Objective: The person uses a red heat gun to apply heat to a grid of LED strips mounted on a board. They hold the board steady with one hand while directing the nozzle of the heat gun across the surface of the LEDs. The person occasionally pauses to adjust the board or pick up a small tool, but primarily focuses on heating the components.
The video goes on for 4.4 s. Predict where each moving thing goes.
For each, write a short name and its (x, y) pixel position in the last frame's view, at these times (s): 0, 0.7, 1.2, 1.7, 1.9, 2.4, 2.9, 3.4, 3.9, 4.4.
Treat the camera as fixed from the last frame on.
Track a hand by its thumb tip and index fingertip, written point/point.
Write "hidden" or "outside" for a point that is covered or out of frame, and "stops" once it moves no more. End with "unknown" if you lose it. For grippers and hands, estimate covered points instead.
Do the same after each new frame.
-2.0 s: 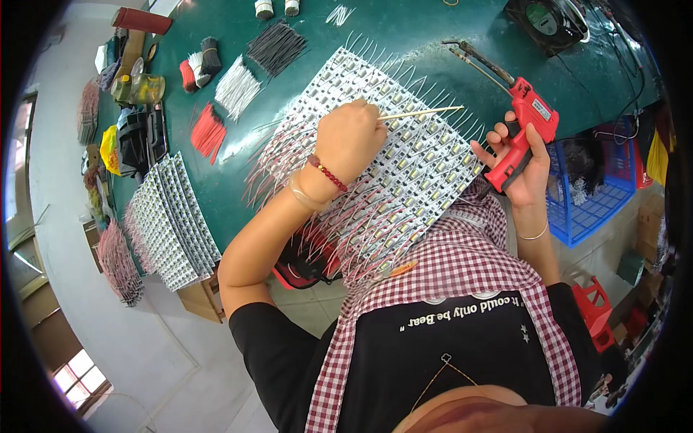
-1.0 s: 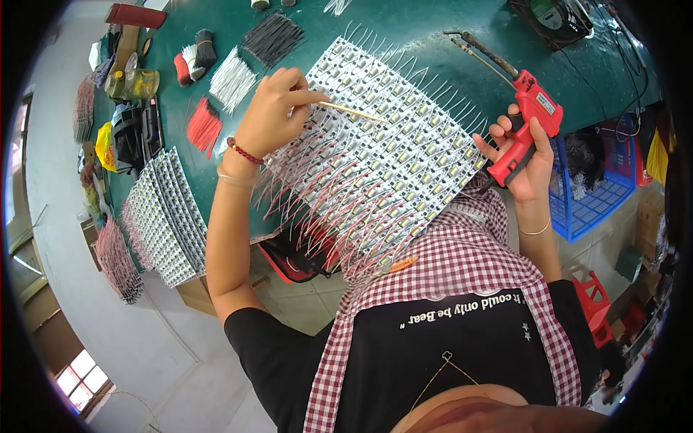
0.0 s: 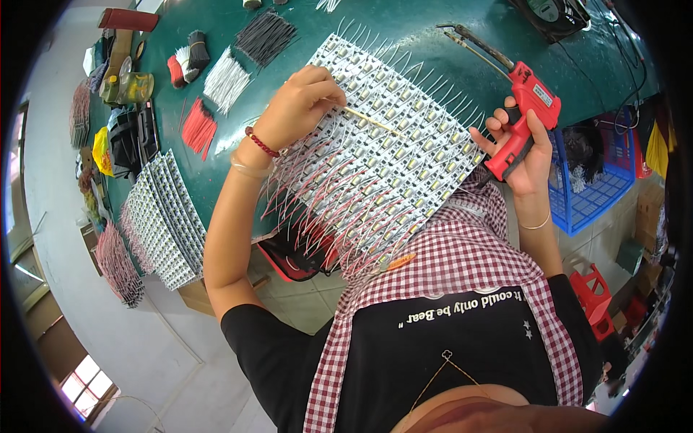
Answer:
thin wooden stick: (365, 118) (367, 119) (384, 126) (394, 136) (396, 138) (388, 153) (398, 130) (414, 145) (413, 149) (439, 166)
left hand: (331, 103)/(340, 101) (331, 102)/(344, 102) (350, 104)/(360, 102) (358, 111)/(368, 112) (362, 115)/(373, 114) (358, 120)/(369, 124) (342, 108)/(360, 108) (362, 125)/(379, 124) (361, 128)/(378, 127) (391, 138)/(407, 139)

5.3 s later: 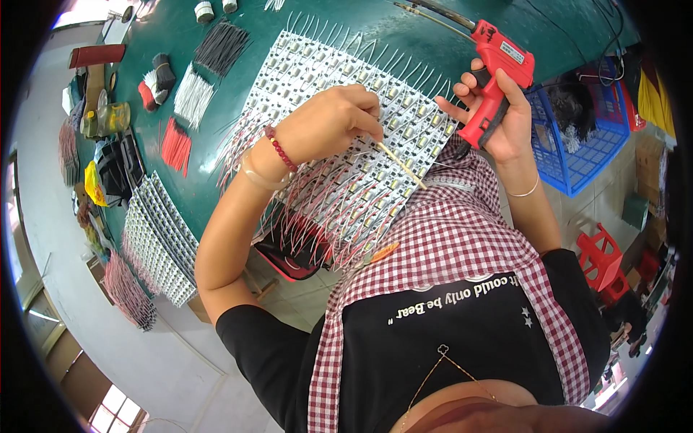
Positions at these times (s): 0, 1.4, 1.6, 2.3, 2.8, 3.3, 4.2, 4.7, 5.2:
red soldering gun: (500, 55) (558, 52) (549, 40) (488, 3) (448, 26) (461, 33) (480, 34) (498, 20) (519, 18)
thin wooden stick: (398, 161) outside stops
white LED board with wires: (341, 139) (331, 129) (331, 135) (326, 152) (323, 178) stops
left hand: (357, 131)/(374, 136) (429, 127)/(398, 73) (422, 157)/(375, 114) (351, 108)/(307, 91) (287, 90)/(275, 87) (265, 44)/(261, 41) (258, 49)/(265, 36) (283, 46)/(277, 46) (268, 48)/(265, 40)
right hand: (503, 72)/(478, 65) (563, 68)/(541, 52) (556, 56)/(532, 42) (494, 20)/(465, 16) (456, 41)/(431, 43) (470, 55)/(444, 53) (486, 54)/(459, 52) (507, 48)/(473, 39) (524, 47)/(495, 38)

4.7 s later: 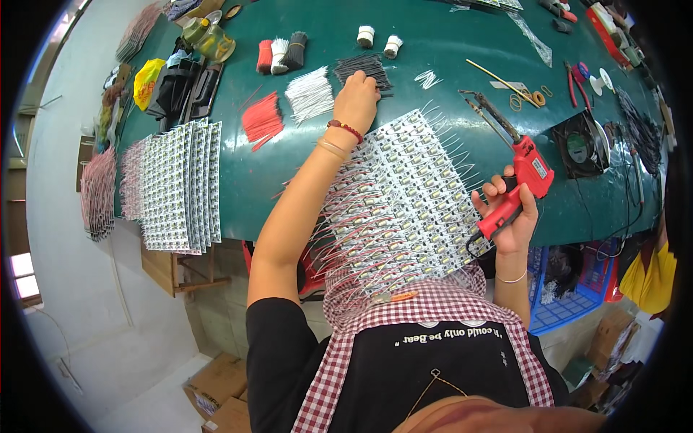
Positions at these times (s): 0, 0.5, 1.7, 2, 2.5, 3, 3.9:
red soldering gun: (531, 167) (542, 170) (543, 132) (523, 142) (512, 133) (485, 141) (473, 158)
small bunch of black wires: hidden hidden (396, 113) (357, 94) (413, 135) (443, 172) (432, 182)
left hand: (377, 93)/(372, 90) (370, 87)/(373, 81) (390, 111)/(399, 113) (362, 97)/(370, 96) (408, 143)/(417, 141) (439, 180)/(444, 184) (416, 182)/(419, 175)
right hand: (527, 184)/(510, 171) (536, 187)/(522, 176) (530, 158)/(510, 141) (510, 166)/(491, 152) (491, 155)/(481, 140) (459, 172)/(460, 160) (448, 186)/(453, 175)

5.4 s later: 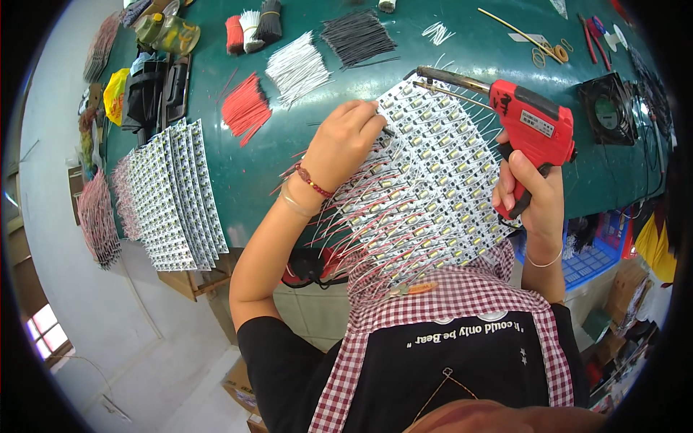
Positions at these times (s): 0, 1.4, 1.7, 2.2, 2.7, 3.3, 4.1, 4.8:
red soldering gun: (532, 122) (487, 137) (496, 137) (506, 148) (493, 159) (498, 158) (492, 156) (521, 160)
small bunch of black wires: (384, 119) (379, 104) (380, 105) (389, 119) (389, 118) hidden hidden hidden
left hand: (367, 131)/(380, 121) (364, 120)/(373, 109) (363, 117)/(372, 108) (373, 132)/(385, 120) (372, 133)/(379, 122) (375, 134)/(382, 121) (375, 135)/(380, 123) (384, 135)/(395, 122)
right hand: (513, 152)/(501, 136) (466, 169)/(467, 157) (472, 171)/(476, 165) (485, 178)/(485, 179) (469, 190)/(474, 179) (473, 190)/(478, 182) (470, 188)/(475, 181) (497, 192)/(494, 176)

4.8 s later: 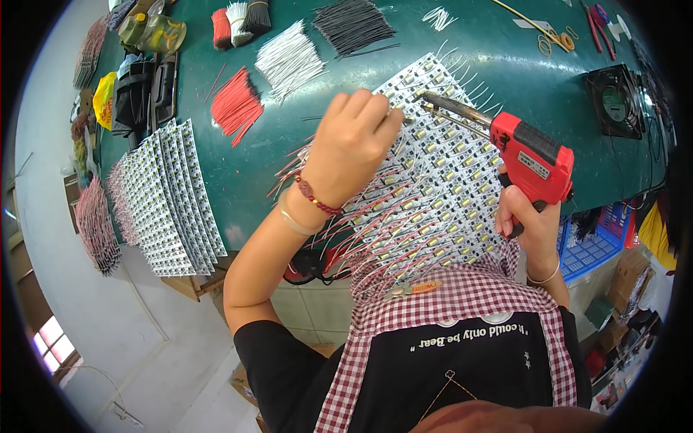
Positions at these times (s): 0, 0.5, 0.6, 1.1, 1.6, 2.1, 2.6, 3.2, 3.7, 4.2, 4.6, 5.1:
red soldering gun: (531, 155) (516, 163) (520, 162) (528, 158) (531, 158) (520, 165) (507, 170) (509, 169) (519, 164) (540, 166) (531, 177) (523, 179)
small bunch of black wires: hidden (397, 126) (395, 127) (375, 110) (348, 98) (399, 124) (398, 124) hidden hidden (387, 112) (411, 135) (414, 134)
left hand: (384, 130)/(396, 116) (379, 140)/(390, 123) (378, 140)/(388, 122) (361, 114)/(366, 106) (332, 108)/(340, 99) (378, 142)/(392, 124) (381, 140)/(391, 125) (381, 139)/(390, 125) (382, 139)/(391, 124) (369, 122)/(381, 112) (388, 151)/(406, 135) (392, 152)/(407, 136)
right hand: (505, 189)/(501, 171) (493, 195)/(495, 198) (495, 195)/(496, 198) (503, 191)/(501, 179) (506, 193)/(503, 177) (498, 196)/(497, 195) (482, 203)/(487, 186) (483, 203)/(490, 186) (492, 198)/(496, 191) (513, 199)/(509, 179) (508, 208)/(505, 193) (500, 209)/(500, 209)

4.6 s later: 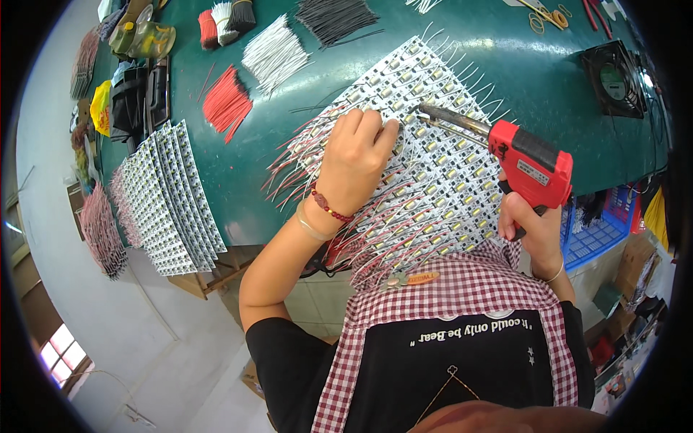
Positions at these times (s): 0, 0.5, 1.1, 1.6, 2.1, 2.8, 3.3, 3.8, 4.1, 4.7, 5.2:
red soldering gun: (530, 163) (522, 165) (517, 168) (537, 157) (539, 170) (466, 171) (442, 152) (481, 131) (489, 140) (461, 183) (466, 164)
small bunch of black wires: (402, 122) (404, 122) (405, 126) (405, 129) (421, 196) hidden hidden hidden hidden hidden hidden
left hand: (378, 140)/(396, 123) (383, 141)/(397, 124) (383, 142)/(392, 125) (392, 131)/(397, 125) (445, 191)/(446, 184) (443, 200)/(441, 198) (420, 188)/(423, 177) (422, 176)/(421, 170) (427, 180)/(427, 176) (423, 198)/(427, 187) (432, 181)/(438, 164)
right hand: (505, 196)/(502, 180) (497, 197)/(498, 198) (491, 203)/(493, 190) (509, 191)/(508, 178) (490, 205)/(492, 184) (473, 205)/(472, 161) (446, 196)/(447, 151) (461, 189)/(455, 165) (468, 203)/(469, 159) (460, 221)/(471, 177) (477, 209)/(482, 146)

